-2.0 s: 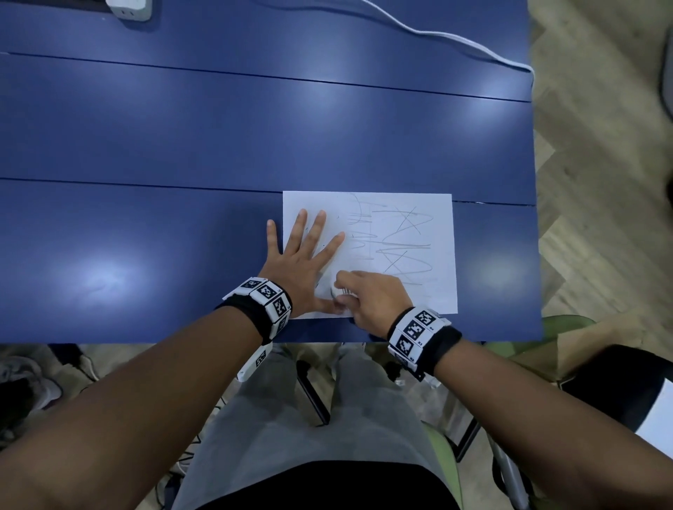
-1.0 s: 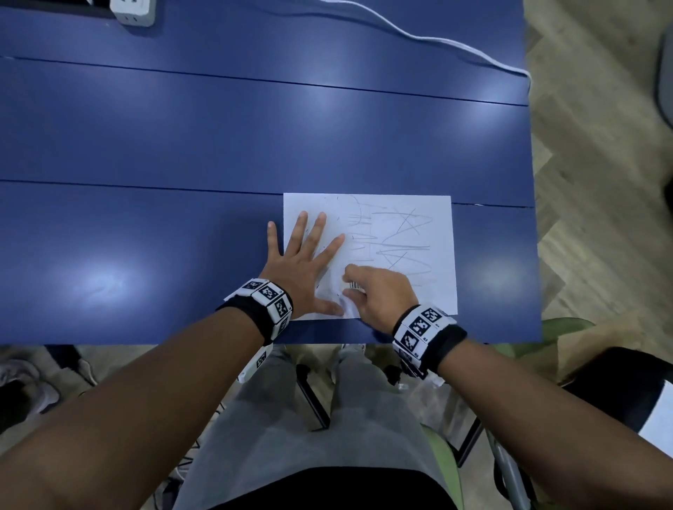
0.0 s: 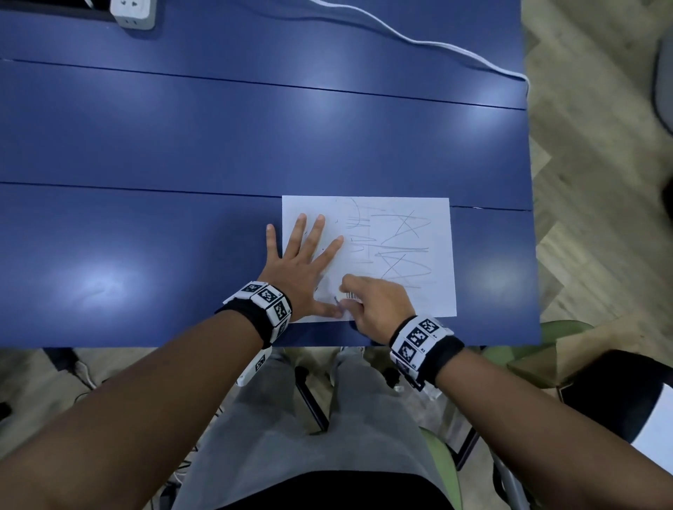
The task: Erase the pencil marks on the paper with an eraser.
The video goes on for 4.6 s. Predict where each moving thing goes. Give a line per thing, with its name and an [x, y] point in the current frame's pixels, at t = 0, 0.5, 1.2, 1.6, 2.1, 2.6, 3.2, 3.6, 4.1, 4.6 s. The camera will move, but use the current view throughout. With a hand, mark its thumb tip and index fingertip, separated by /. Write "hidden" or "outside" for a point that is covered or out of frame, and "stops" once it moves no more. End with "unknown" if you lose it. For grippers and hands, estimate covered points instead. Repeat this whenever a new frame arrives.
small white eraser with printed sleeve: [348, 297] [357, 266] [355, 267] [364, 250] [358, 256] [356, 252] [358, 233] [355, 228] [352, 234] [358, 217]
left hand: [347, 309]/[336, 233] [344, 309]/[337, 234] [362, 280]/[323, 208] stops
right hand: [344, 300]/[344, 293] [351, 271]/[352, 262] [352, 270]/[354, 263] [356, 254]/[357, 246] [354, 259]/[354, 250] [349, 257]/[352, 250] [352, 237]/[355, 231] [351, 230]/[355, 223] [345, 237]/[348, 229] [350, 220]/[355, 213]

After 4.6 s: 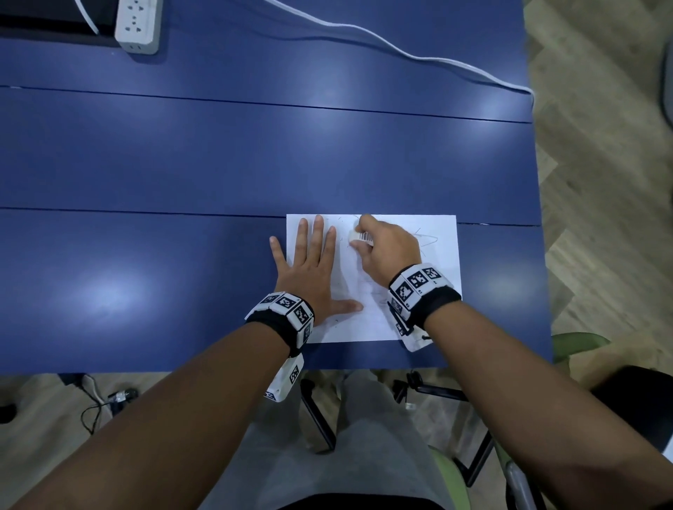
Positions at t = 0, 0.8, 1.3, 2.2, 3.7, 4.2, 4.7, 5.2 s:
small white eraser with printed sleeve: [362, 237] [364, 236] [363, 244] [360, 254] [359, 243] [369, 229] [367, 228] [363, 231]
left hand: [365, 299]/[325, 228] [365, 300]/[325, 227] [362, 304]/[325, 230] [365, 290]/[341, 223] stops
right hand: [354, 240]/[359, 232] [359, 240]/[364, 232] [359, 246]/[363, 239] [361, 256]/[360, 247] [356, 244]/[359, 236] [367, 235]/[370, 225] [365, 232]/[368, 223] [361, 232]/[364, 224]

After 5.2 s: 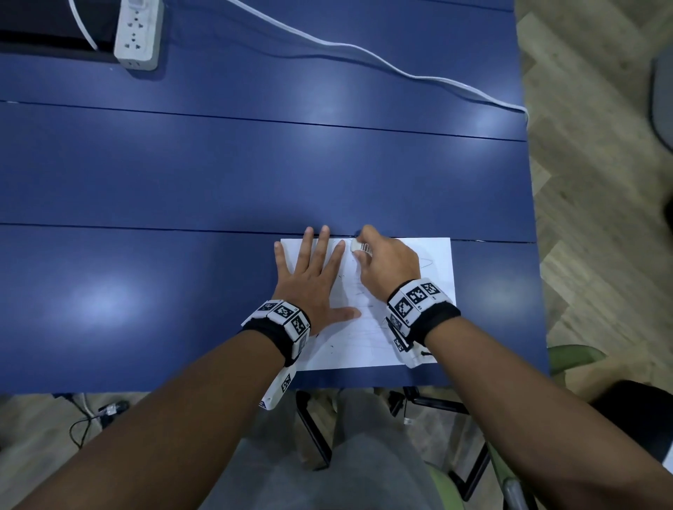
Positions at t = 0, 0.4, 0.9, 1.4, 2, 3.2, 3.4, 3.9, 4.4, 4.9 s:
small white eraser with printed sleeve: [361, 247] [361, 243] [360, 257] [351, 256] [354, 250] [352, 246] [350, 247] [336, 252] [370, 250] [364, 248]
left hand: [363, 307]/[338, 239] [364, 306]/[339, 240] [352, 297]/[324, 243] [354, 298]/[325, 245] [352, 297]/[325, 246] [353, 298]/[325, 245] [354, 298]/[325, 246] [349, 293]/[316, 244] [351, 297]/[315, 241] [352, 312]/[327, 236]
right hand: [359, 249]/[362, 240] [358, 245]/[363, 236] [356, 260]/[362, 253] [349, 258]/[355, 249] [351, 252]/[356, 245] [348, 249]/[354, 243] [346, 248]/[354, 243] [334, 253]/[340, 249] [365, 254]/[368, 247] [360, 254]/[363, 246]

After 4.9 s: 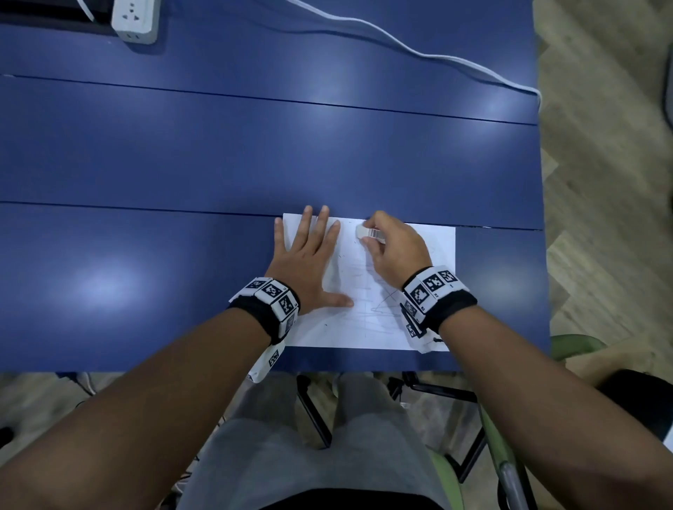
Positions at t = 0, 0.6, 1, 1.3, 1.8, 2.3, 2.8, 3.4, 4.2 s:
small white eraser with printed sleeve: [369, 233] [353, 265] [355, 269] [359, 268] [364, 257] [364, 257] [359, 275] [361, 280] [359, 274]
white paper sheet with pencil marks: [369, 284] [369, 285] [369, 285] [369, 285] [369, 284] [370, 282] [370, 282] [370, 283] [368, 269]
left hand: [356, 297]/[332, 220] [357, 298]/[331, 221] [358, 299]/[331, 222] [357, 299]/[331, 221] [357, 298]/[331, 220] [352, 317]/[340, 236] [351, 323]/[338, 237] [350, 324]/[337, 237] [346, 326]/[345, 252]
right hand: [365, 239]/[369, 231] [349, 269]/[349, 262] [351, 274]/[351, 266] [356, 272]/[357, 265] [358, 261]/[359, 253] [360, 262]/[361, 254] [355, 280]/[356, 271] [357, 287]/[358, 279] [355, 280]/[357, 270]

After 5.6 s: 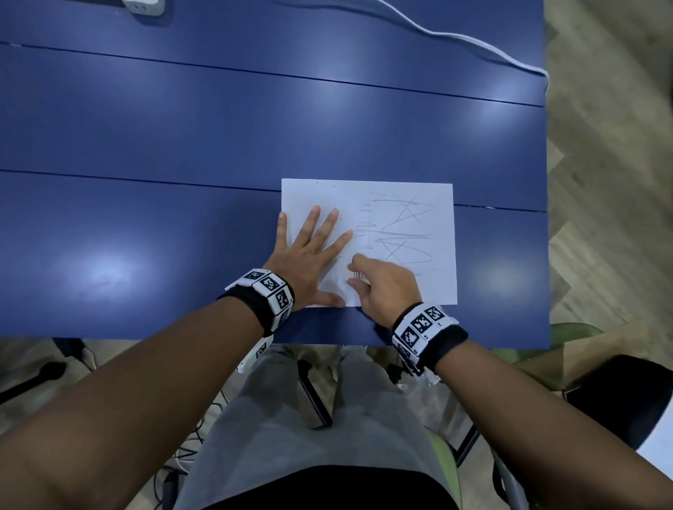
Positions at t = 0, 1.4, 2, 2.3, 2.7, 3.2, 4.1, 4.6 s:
small white eraser with printed sleeve: [355, 276] [360, 280] [367, 262] [371, 244] [364, 244] [358, 256] [361, 243] [366, 219]
left hand: [348, 299]/[347, 228] [346, 300]/[346, 228] [346, 299]/[346, 228] [346, 300]/[335, 221] [347, 300]/[336, 220] [364, 270]/[337, 201] stops
right hand: [352, 279]/[353, 270] [355, 283]/[355, 276] [361, 268]/[363, 258] [365, 249]/[367, 241] [357, 248]/[361, 240] [356, 259]/[359, 253] [357, 246]/[362, 237] [360, 225]/[367, 217]

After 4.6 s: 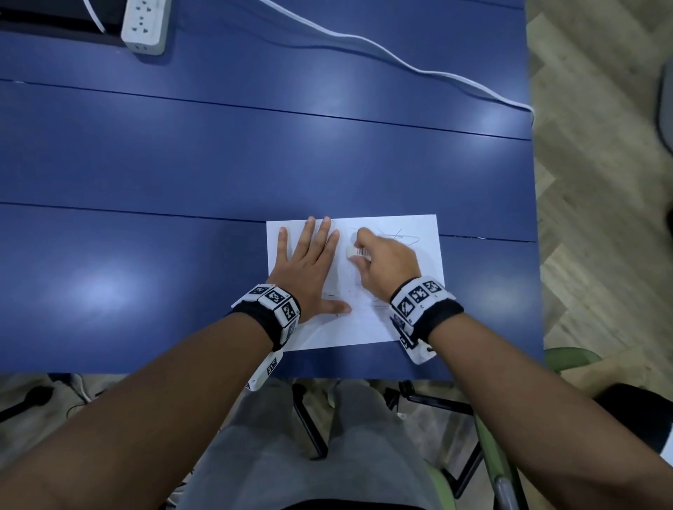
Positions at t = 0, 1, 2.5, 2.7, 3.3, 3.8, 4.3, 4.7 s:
small white eraser with printed sleeve: [357, 251] [357, 259] [351, 233] [350, 233] [367, 223] [367, 231] [365, 247] [367, 241]
right hand: [352, 257]/[359, 249] [350, 262]/[358, 256] [345, 234]/[354, 227] [346, 235]/[354, 228] [360, 224]/[366, 220] [365, 236]/[368, 227] [362, 250]/[364, 241] [363, 246]/[364, 237]

